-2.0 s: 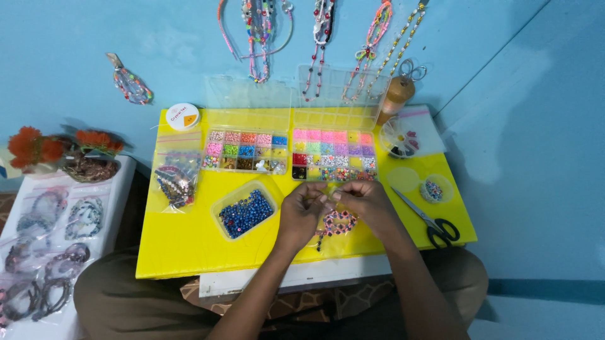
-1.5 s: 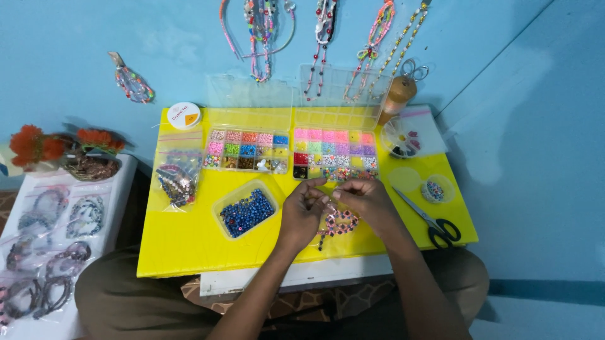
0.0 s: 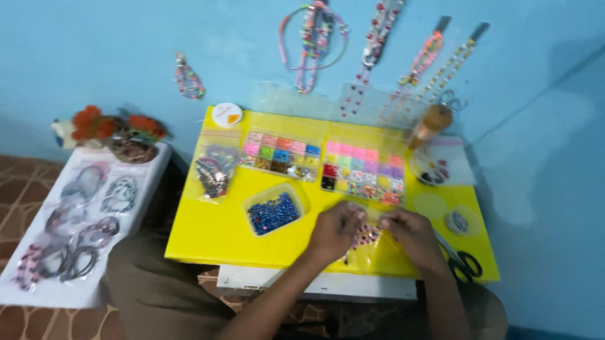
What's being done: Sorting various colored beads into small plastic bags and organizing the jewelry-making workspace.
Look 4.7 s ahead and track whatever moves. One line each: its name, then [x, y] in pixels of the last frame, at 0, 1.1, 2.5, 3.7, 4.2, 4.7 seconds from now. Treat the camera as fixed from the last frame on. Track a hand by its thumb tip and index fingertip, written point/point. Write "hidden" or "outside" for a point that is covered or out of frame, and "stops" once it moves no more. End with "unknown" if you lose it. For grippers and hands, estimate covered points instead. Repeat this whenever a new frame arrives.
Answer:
clear bag with pink and dark beaded jewelry: [362, 236] [216, 180] [214, 171] [207, 193] stops
red and white bead necklace: [380, 31] [380, 31] [380, 31] hidden [388, 67] [377, 203]
left hand: [360, 211]/[360, 215] [228, 182]/[210, 151] [226, 176]/[215, 156] [230, 187]/[232, 177] [231, 187]/[232, 175] [362, 211]/[367, 221]
right hand: [383, 220]/[381, 222] [389, 217]/[385, 217] [382, 184]/[383, 190] unknown

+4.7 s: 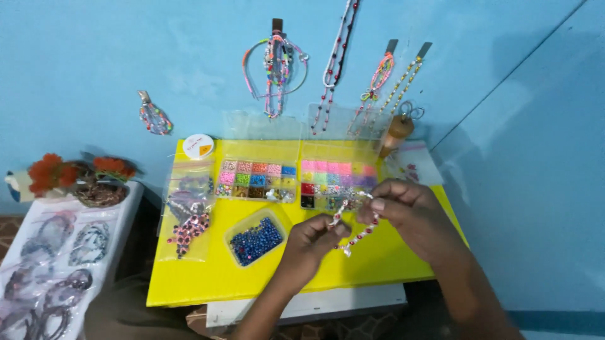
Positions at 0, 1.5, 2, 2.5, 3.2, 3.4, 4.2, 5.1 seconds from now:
red and white bead necklace: [354, 220] [343, 254] [350, 259] [352, 247] stops
small clear zip bag: hidden hidden hidden hidden [429, 163] [428, 163] [451, 152] [335, 241]
left hand: [342, 227]/[348, 236] [345, 259]/[355, 249] [351, 257]/[355, 260] [335, 232]/[338, 212] [324, 232]/[327, 221] [325, 233]/[327, 221] [330, 236]/[329, 222] [324, 230]/[334, 229]
right hand: [372, 204]/[370, 207] [355, 243]/[346, 233] [353, 258]/[348, 249] [405, 219]/[402, 213] [431, 164]/[440, 167] [434, 165]/[441, 165] [454, 147]/[455, 144] [352, 262]/[352, 262]

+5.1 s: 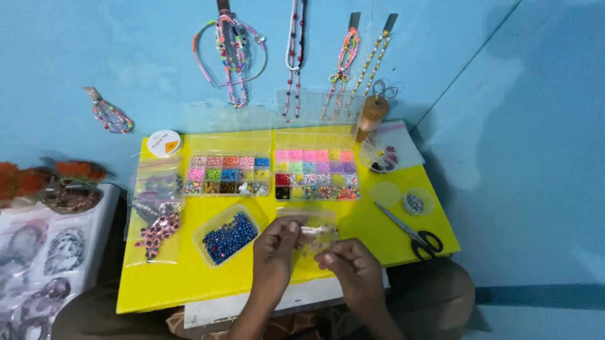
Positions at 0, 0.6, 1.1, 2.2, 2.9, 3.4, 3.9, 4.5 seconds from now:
small clear zip bag: [308, 234] [321, 243] [325, 231] [314, 237] [312, 234] stops
left hand: [294, 223]/[306, 222] [314, 233]/[308, 211] [331, 258]/[333, 236] [325, 259]/[324, 252] [330, 263]/[329, 249] [329, 261]/[330, 248] [325, 260]/[324, 256] [327, 255]/[326, 252]
right hand: [327, 254]/[328, 255] [334, 244]/[333, 244] [336, 244]/[335, 245] [331, 253]/[325, 246] [333, 253]/[328, 247] [332, 251]/[328, 246] [330, 258]/[328, 254] [327, 258]/[323, 259]

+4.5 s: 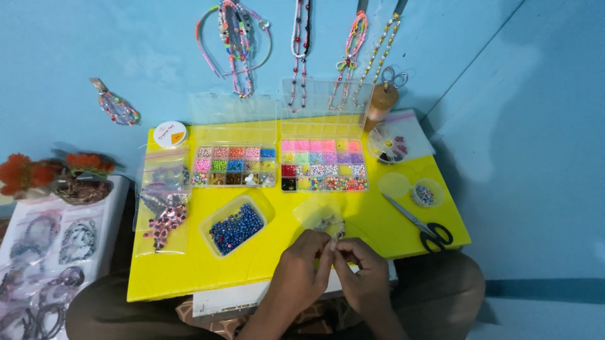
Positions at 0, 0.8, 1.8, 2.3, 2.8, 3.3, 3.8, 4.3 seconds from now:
small clear zip bag: [320, 222] [323, 233] [337, 249] [333, 237] [328, 234] [313, 235] [304, 233] [314, 233]
left hand: [333, 247]/[332, 245] [331, 246]/[319, 257] [336, 252]/[328, 260] [350, 258]/[346, 250] [306, 229]/[316, 234] [324, 243]/[327, 207] [303, 224]/[310, 198] [321, 228]/[329, 202]
right hand: [333, 250]/[329, 251] [345, 242]/[341, 248] [336, 254]/[333, 253] [331, 250]/[336, 257] [343, 247]/[338, 232] [323, 261]/[331, 235] [317, 273]/[323, 247] [302, 314]/[310, 265]

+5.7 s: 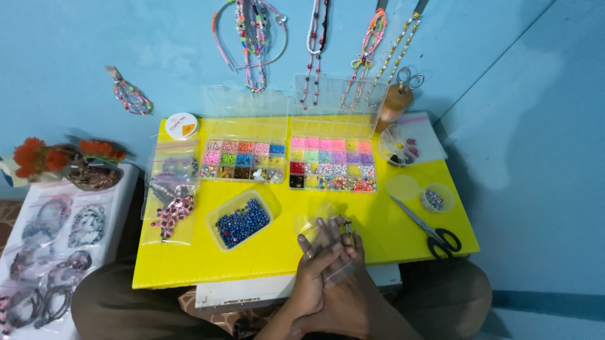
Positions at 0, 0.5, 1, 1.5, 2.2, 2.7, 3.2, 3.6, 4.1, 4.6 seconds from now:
red and white bead necklace: [343, 229] [343, 229] [333, 232] [354, 224] [356, 228] [345, 228] [341, 230] [342, 224] [340, 220] [347, 229]
small clear zip bag: [325, 244] [292, 231] [284, 220] [301, 213] [339, 225] [335, 223] [335, 224] [338, 224] [342, 224] [349, 229]
left hand: [338, 246]/[345, 227] [298, 219]/[298, 194] [281, 200]/[287, 181] [289, 191]/[299, 180] [321, 198]/[343, 204] [315, 196]/[339, 194] [319, 199]/[349, 199] [334, 207]/[350, 201] [343, 218]/[357, 193] [347, 230]/[349, 224]
right hand: [291, 321]/[298, 256] [349, 263]/[350, 244] [338, 222]/[345, 221] [359, 222]/[361, 218] [372, 230]/[369, 227] [357, 235]/[351, 227] [350, 244]/[352, 236] [358, 253]/[357, 256] [387, 233]/[374, 226] [368, 234]/[367, 230]

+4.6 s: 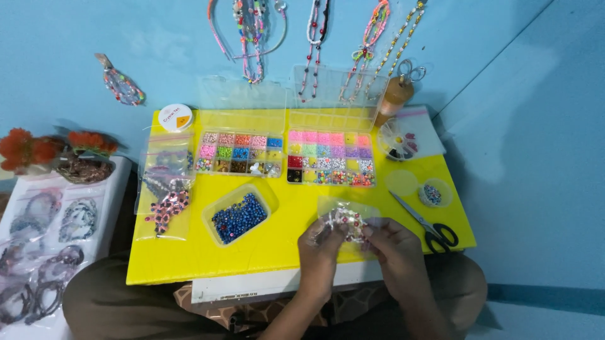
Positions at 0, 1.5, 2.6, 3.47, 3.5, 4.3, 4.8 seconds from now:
red and white bead necklace: [345, 224] [336, 235] [330, 223] [329, 225] [329, 225] [330, 229] [325, 231]
small clear zip bag: [347, 224] [336, 231] [332, 222] [330, 224] stops
left hand: [345, 225]/[347, 218] [331, 214]/[336, 224] [315, 194]/[322, 197] [315, 194]/[322, 199] [315, 194]/[322, 199] [318, 198]/[323, 202] [321, 201]/[325, 203]
right hand: [366, 229]/[364, 224] [350, 212]/[347, 207] [346, 201]/[346, 203] [331, 202]/[331, 202] [332, 202]/[331, 202] [330, 206]/[328, 205] [334, 207]/[331, 207]

